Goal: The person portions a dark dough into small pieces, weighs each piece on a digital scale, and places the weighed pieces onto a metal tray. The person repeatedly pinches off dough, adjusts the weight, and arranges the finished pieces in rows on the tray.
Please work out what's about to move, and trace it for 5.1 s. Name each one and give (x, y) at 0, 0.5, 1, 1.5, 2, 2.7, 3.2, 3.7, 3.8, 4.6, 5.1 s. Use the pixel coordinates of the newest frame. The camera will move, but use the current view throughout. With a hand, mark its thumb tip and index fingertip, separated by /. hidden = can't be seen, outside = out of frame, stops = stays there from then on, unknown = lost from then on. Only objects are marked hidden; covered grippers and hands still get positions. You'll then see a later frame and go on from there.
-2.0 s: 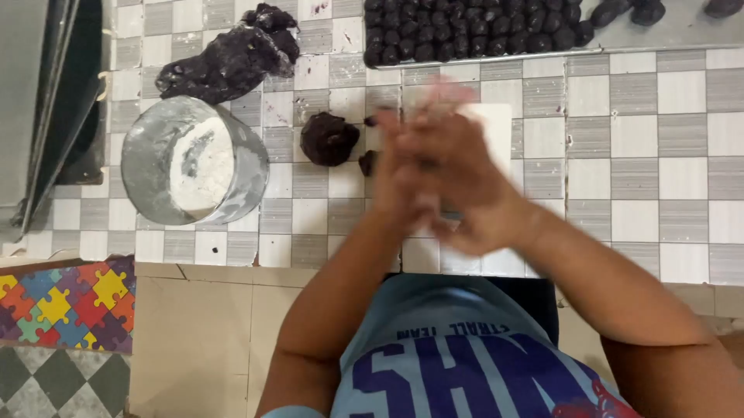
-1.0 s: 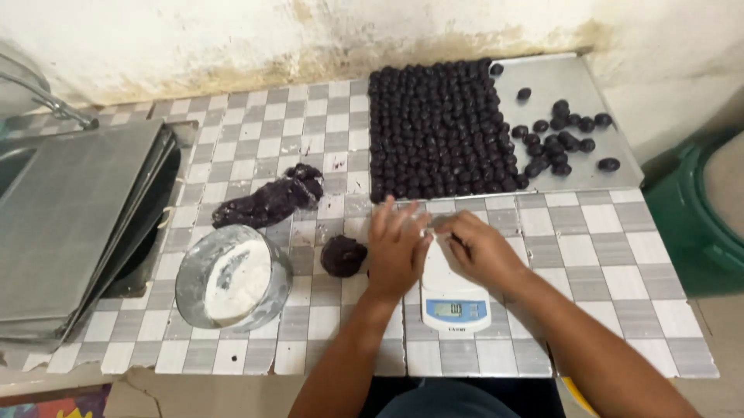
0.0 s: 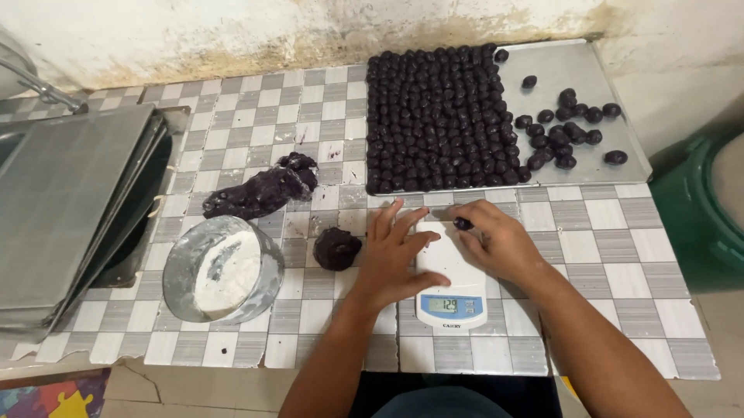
small oval dark dough ball: (463, 223) (462, 234) (454, 242) (452, 241) (447, 247) (447, 247) (448, 247) (447, 248) (447, 250) (456, 248) (456, 243)
left hand: (453, 282)/(438, 238) (407, 233)/(399, 216) (402, 234)/(399, 223) (401, 237)/(389, 229) (399, 242)/(387, 240) (401, 243)/(395, 235) (404, 244)/(398, 234) (406, 246)/(401, 235) (406, 245)/(401, 234) (396, 282)/(383, 239) (416, 273)/(401, 241)
right hand: (459, 231)/(448, 215) (457, 244)/(451, 223) (450, 254)/(443, 234) (445, 249)/(440, 233) (453, 242)/(446, 226) (448, 246)/(446, 229) (440, 253)/(441, 235) (437, 259)/(438, 240) (438, 258)/(438, 242) (454, 257)/(443, 245) (448, 254)/(444, 238)

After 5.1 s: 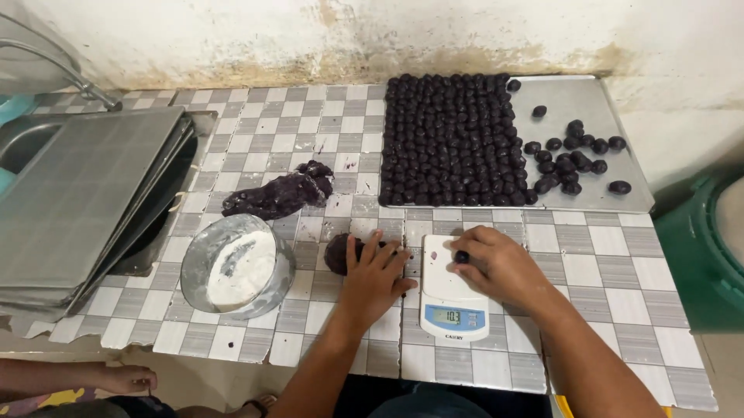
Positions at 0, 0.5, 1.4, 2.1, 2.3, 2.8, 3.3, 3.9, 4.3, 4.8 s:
left hand: (420, 284)/(407, 252) (405, 273)/(393, 251) (398, 268)/(387, 246) (396, 287)/(392, 251) (389, 279)/(386, 274) (452, 255)/(443, 239) (422, 271)/(415, 254) (444, 277)/(439, 273) (399, 261)/(390, 247) (395, 258)/(401, 245)
right hand: (453, 267)/(450, 251) (452, 270)/(450, 249) (457, 256)/(455, 235) (449, 281)/(450, 259) (511, 229)/(504, 219) (498, 226)/(500, 200) (451, 282)/(433, 262) (448, 281)/(446, 272) (478, 260)/(469, 246) (452, 270)/(451, 246)

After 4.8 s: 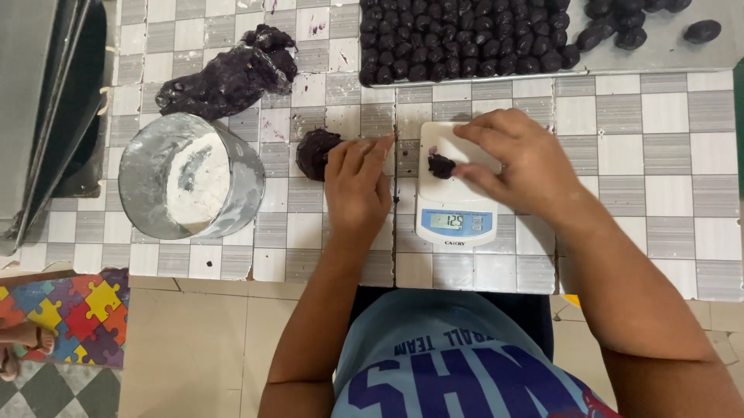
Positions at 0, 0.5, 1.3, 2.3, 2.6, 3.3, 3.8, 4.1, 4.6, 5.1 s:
small rough dark dough piece: (441, 165) (444, 170) (472, 158) (454, 174) (455, 181) (437, 175) (442, 178) (445, 181) (446, 182) (454, 159)
left hand: (384, 156)/(390, 138) (438, 174)/(434, 171) (368, 161)/(378, 157) (445, 185)/(429, 173) (450, 183)/(443, 179) (427, 174)/(418, 172) (429, 177)/(425, 171) (401, 164)/(401, 155) (359, 149)/(370, 143) (408, 186)/(410, 160)
right hand: (456, 167)/(456, 135) (438, 187)/(435, 156) (470, 147)/(475, 127) (445, 181)/(447, 164) (446, 187)/(448, 169) (421, 186)/(426, 163) (427, 183)/(431, 176) (453, 167)/(447, 163) (465, 161)/(436, 154) (482, 167)/(455, 161)

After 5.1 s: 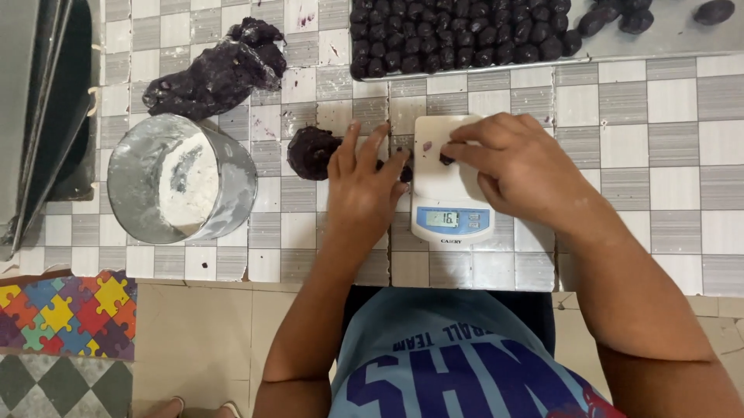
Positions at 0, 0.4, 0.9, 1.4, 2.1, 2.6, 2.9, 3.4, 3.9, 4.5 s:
small rough dark dough piece: (448, 156) (454, 152) (454, 152) (454, 151) (444, 159) (442, 156) (441, 154) (431, 158) (450, 152) hidden
left hand: (403, 183)/(404, 157) (405, 171)/(391, 117) (420, 159)/(388, 88) (385, 146)/(366, 151) (358, 150)/(372, 142) (364, 155)/(380, 146) (365, 156)/(380, 144) (365, 156)/(379, 144) (371, 153)/(381, 144) (391, 123)/(453, 107)
right hand: (477, 164)/(449, 157) (481, 144)/(463, 131) (479, 139)/(470, 124) (462, 148)/(459, 126) (456, 149)/(431, 150) (424, 157)/(409, 111) (462, 141)/(445, 103) (419, 165)/(415, 103) (440, 146)/(460, 110) (340, 276)/(310, 223)

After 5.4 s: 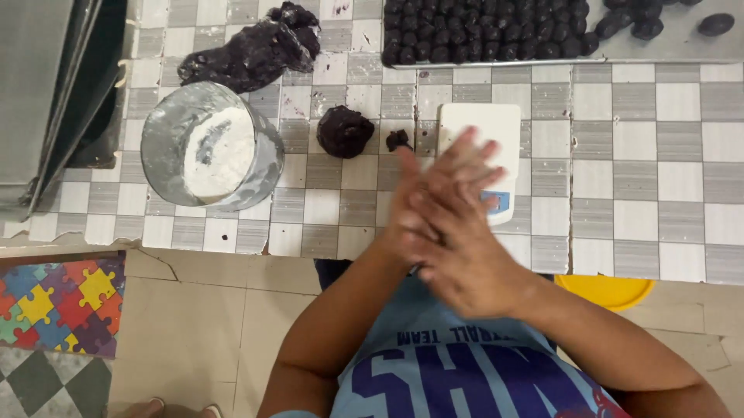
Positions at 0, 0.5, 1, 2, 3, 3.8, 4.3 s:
small rough dark dough piece: hidden (479, 124) (479, 124) (467, 146) (500, 161) (479, 158) hidden
left hand: (413, 131)/(481, 129) (411, 124)/(477, 102) (384, 130)/(378, 107) (451, 145)/(446, 142) (392, 154)/(386, 139) (370, 118)/(372, 80) (453, 131)/(513, 64)
right hand: (427, 264)/(407, 235) (513, 169)/(537, 11) (567, 66)/outside (447, 159)/(451, 136) (509, 112)/(519, 85) (462, 177)/(458, 167) (455, 263)/(444, 217)

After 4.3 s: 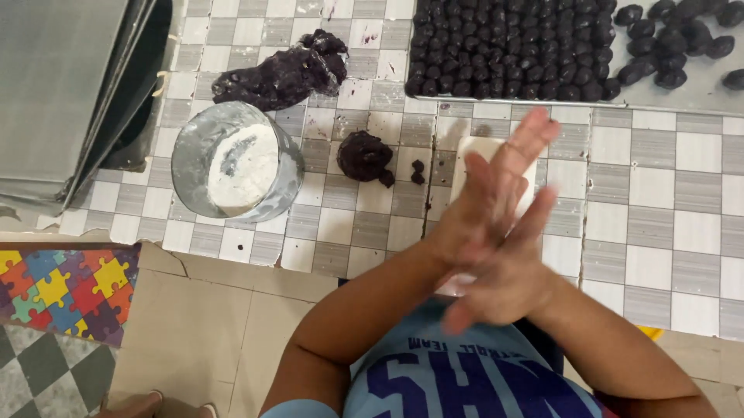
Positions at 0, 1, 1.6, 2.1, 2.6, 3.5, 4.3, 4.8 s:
round lump of dark dough: (364, 156) (424, 150) (422, 149) (433, 167) (418, 240) (392, 135) (390, 175) (395, 144)
left hand: (469, 172)/(532, 111) (434, 150)/(428, 131) (429, 167)/(428, 136) (448, 133)/(436, 110) (453, 234)/(424, 184) (430, 70)/(373, 25) (429, 180)/(400, 140) (446, 146)/(420, 109)
right hand: (461, 298)/(454, 254) (615, 106)/(648, 66) (614, 106)/(643, 67) (609, 110)/(632, 74) (633, 109)/(666, 65) (653, 94)/(678, 60) (650, 99)/(675, 59) (631, 104)/(657, 65)

